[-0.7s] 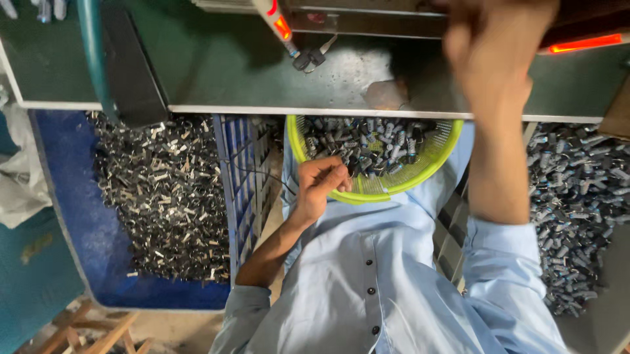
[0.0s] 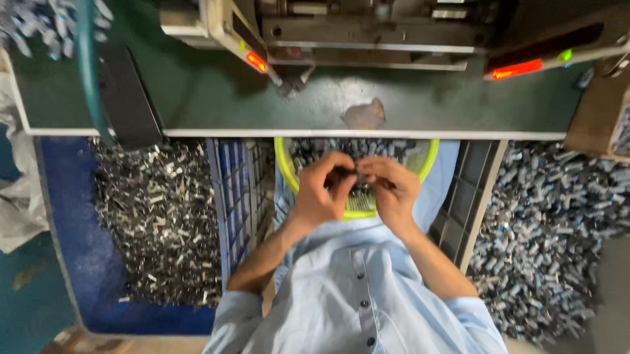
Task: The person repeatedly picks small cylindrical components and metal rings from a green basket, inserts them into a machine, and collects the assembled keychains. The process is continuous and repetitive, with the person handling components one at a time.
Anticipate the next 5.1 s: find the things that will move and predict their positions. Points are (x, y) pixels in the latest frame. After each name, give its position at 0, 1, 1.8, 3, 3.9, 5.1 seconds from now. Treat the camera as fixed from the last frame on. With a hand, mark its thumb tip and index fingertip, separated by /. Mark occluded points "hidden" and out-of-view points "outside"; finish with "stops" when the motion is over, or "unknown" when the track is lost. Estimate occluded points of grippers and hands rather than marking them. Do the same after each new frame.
small blue-grey cylindrical component: (360, 178) (354, 190) hidden hidden hidden hidden
left hand: (354, 179)/(351, 169) (357, 196)/(347, 181) (334, 191)/(332, 187) (169, 214)/(151, 196) (351, 154)/(348, 157) (342, 199)/(343, 194)
right hand: (373, 180)/(369, 169) (361, 187)/(369, 176) (484, 171)/(502, 167) (373, 156)/(386, 139) (409, 65)/(393, 47) (372, 172)/(386, 160)

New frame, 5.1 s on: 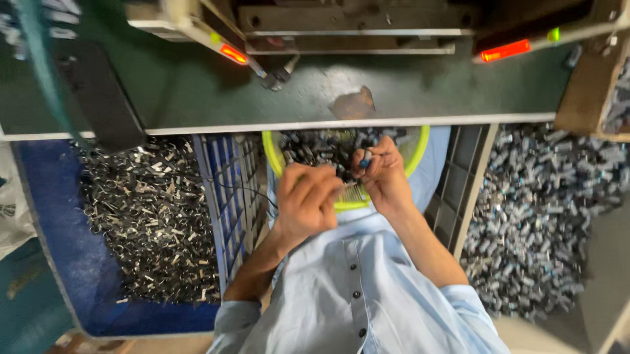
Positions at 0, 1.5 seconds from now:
small blue-grey cylindrical component: (365, 160) (348, 164)
right hand: (363, 160)/(376, 148) (349, 166)/(363, 158)

